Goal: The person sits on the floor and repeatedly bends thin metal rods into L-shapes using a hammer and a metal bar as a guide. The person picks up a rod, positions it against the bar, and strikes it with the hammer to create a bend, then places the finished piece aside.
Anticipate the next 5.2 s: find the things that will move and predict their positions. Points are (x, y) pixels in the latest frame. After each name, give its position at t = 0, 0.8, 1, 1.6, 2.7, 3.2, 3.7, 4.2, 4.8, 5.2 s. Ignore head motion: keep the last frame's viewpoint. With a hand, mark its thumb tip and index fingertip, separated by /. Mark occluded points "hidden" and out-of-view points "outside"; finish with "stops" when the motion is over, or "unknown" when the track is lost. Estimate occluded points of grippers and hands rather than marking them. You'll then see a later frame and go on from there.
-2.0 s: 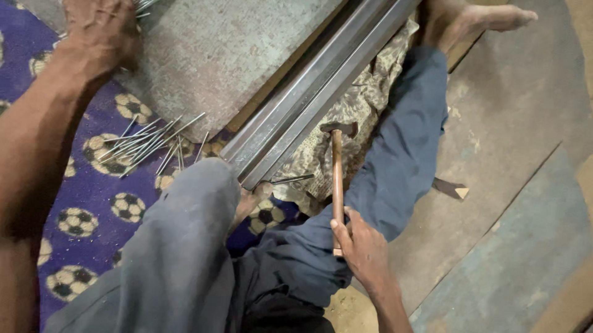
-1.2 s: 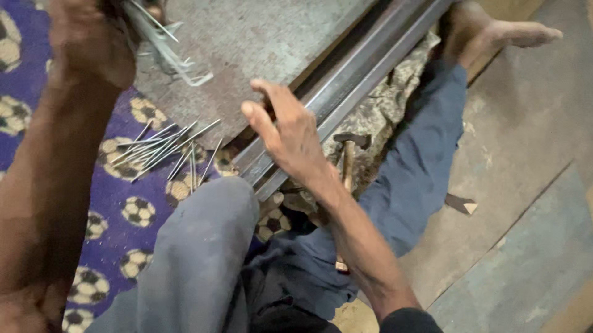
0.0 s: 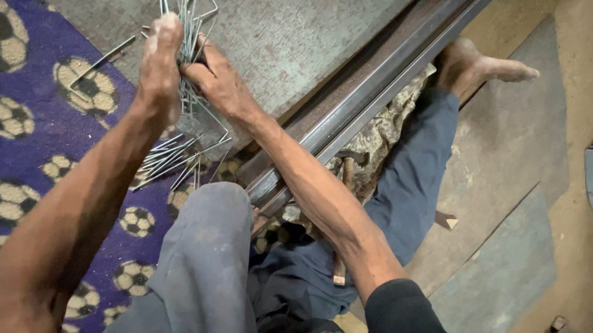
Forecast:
bunch of bent metal rods: (189, 57) (203, 47) (188, 44) (180, 52) (198, 27) (209, 29) (222, 53) (209, 50) stops
left hand: (172, 9)/(180, 1) outside/(205, 6) outside/(175, 8) (82, 25)/(67, 13) (219, 58)/(179, 0) (202, 66)/(188, 23) (200, 58)/(205, 37) (191, 75)/(184, 39) (190, 69)/(192, 44) (188, 60)/(178, 15)
right hand: (181, 66)/(183, 30) (182, 40)/(201, 30) (189, 41)/outside (213, 63)/(231, 54) (244, 19)/outside unknown

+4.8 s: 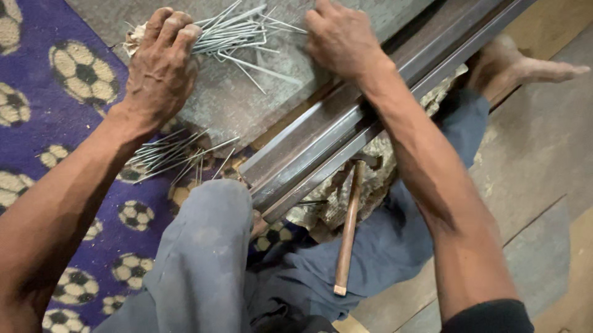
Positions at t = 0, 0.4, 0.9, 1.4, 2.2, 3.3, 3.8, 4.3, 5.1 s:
bunch of bent metal rods: (221, 35) (218, 35) (227, 36) (224, 32) (204, 34) (214, 30) (219, 38) (210, 44) (206, 23)
left hand: (195, 59)/(197, 32) (192, 50)/outside (241, 81)/(210, 16) (219, 58)/(206, 21) (99, 34)/(93, 15) (213, 62)/outside (204, 61)/(211, 8) unknown
right hand: (305, 41)/(317, 28) (332, 35)/(335, 42) (271, 40)/(266, 26) (298, 37)/(302, 37) (253, 47)/(250, 45) (260, 88)/(267, 63) (238, 65)/(238, 53) (232, 67)/(228, 40) (219, 56)/(230, 14)

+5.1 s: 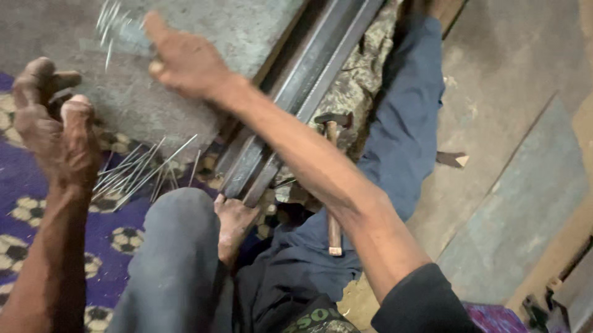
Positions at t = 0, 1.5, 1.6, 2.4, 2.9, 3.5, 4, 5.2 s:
wooden-handled hammer: (333, 166) (333, 166) (333, 166) (305, 170) (307, 146) (333, 167) (345, 162) (391, 207)
bunch of bent metal rods: (130, 33) (407, 215) (406, 222) stops
thin metal rod: hidden hidden hidden hidden hidden (114, 162) (238, 129) (255, 140)
left hand: (78, 106)/(56, 68) (258, 209)/(260, 195) (259, 209)/(260, 194) (122, 225)/(73, 180) (142, 181)/(141, 171) (145, 171)/(132, 162) (240, 124)/(244, 120) (252, 131)/(250, 134)
right hand: (148, 61)/(141, 14) (408, 212)/(417, 203) (382, 191)/(394, 180) (304, 159)/(316, 143) (298, 164)/(306, 166) (330, 160)/(336, 140) (354, 207)/(346, 210) (357, 225)/(350, 227)

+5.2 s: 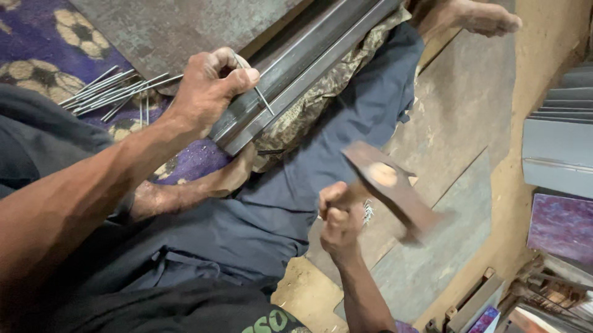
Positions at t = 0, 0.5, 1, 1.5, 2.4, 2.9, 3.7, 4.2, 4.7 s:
wooden-handled hammer: (363, 188) (296, 147) (331, 150) (333, 176) (319, 142) (342, 134) (350, 140) (343, 184) (300, 153)
thin metal rod: (254, 87) (249, 78) (256, 93) (256, 91) (276, 183) (275, 155) (254, 95) stops
left hand: (254, 75)/(249, 79) (255, 74)/(248, 80) (259, 77)/(247, 84) (260, 78)/(245, 82) (266, 190)/(260, 187) (260, 140)/(269, 135) (252, 79)/(244, 90) (250, 73)/(242, 77) (253, 72)/(241, 78)
right hand: (331, 195)/(322, 199) (317, 184)/(319, 191) (324, 182)/(319, 189) (325, 201)/(317, 198) (286, 183)/(295, 181) (293, 173)/(301, 177) (306, 175)/(311, 177) (329, 198)/(319, 194) (317, 188)/(316, 195)

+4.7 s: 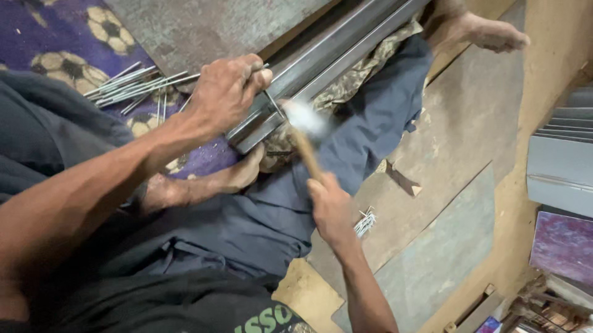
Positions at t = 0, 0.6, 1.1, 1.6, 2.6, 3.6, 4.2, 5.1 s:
wooden-handled hammer: (308, 155) (381, 199) (304, 145) (343, 114) (341, 116) (302, 164) outside (322, 177)
thin metal rod: (270, 96) (270, 98) (270, 93) (279, 128) (288, 139) (277, 106) (277, 111) (271, 116)
left hand: (268, 74)/(256, 79) (271, 78)/(259, 80) (272, 86)/(259, 85) (279, 118)/(278, 107) (279, 171)/(284, 122) (273, 138)/(268, 89) (272, 138)/(269, 91) (264, 114)/(267, 104)
right hand: (323, 190)/(322, 196) (335, 200)/(327, 203) (315, 182)/(315, 187) (307, 164)/(298, 155) (290, 157)/(290, 157) (313, 201)/(305, 206) outside/(476, 328) (317, 198)/(303, 206)

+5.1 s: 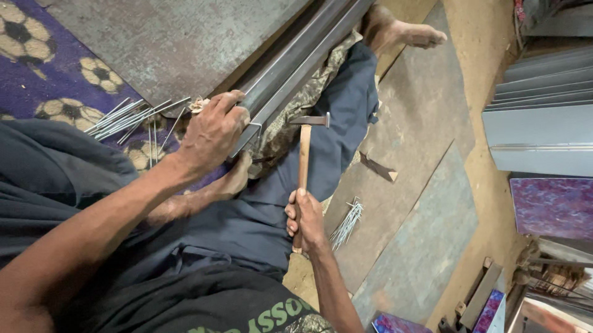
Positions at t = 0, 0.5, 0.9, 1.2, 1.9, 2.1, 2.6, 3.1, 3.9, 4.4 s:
wooden-handled hammer: (304, 169) (295, 153) (285, 159) (284, 157) (284, 157) (284, 157) (284, 157) (283, 158) (321, 143) (295, 139)
thin metal rod: (250, 123) (232, 117) (224, 111) (217, 108) (272, 165) (267, 158) (250, 106) (256, 112) stops
small dark metal tool: hidden hidden hidden hidden (263, 168) (261, 158) (256, 137) (258, 142) (263, 150) (263, 150)
left hand: (244, 123)/(245, 114) (234, 116)/(235, 109) (231, 113)/(228, 112) (229, 111)/(227, 109) (265, 174)/(273, 159) (262, 160)/(266, 154) (240, 109)/(241, 94) (256, 136)/(242, 91) (263, 127)/(245, 93) (263, 126)/(245, 96)
right hand: (304, 190)/(294, 202) (288, 180)/(291, 168) (278, 149)/(284, 139) (270, 143)/(271, 140) (284, 167)/(284, 168) (280, 166)/(274, 165) (256, 114)/(262, 113) (283, 138)/(291, 127) (308, 165)/(304, 166) (302, 170)/(303, 170)

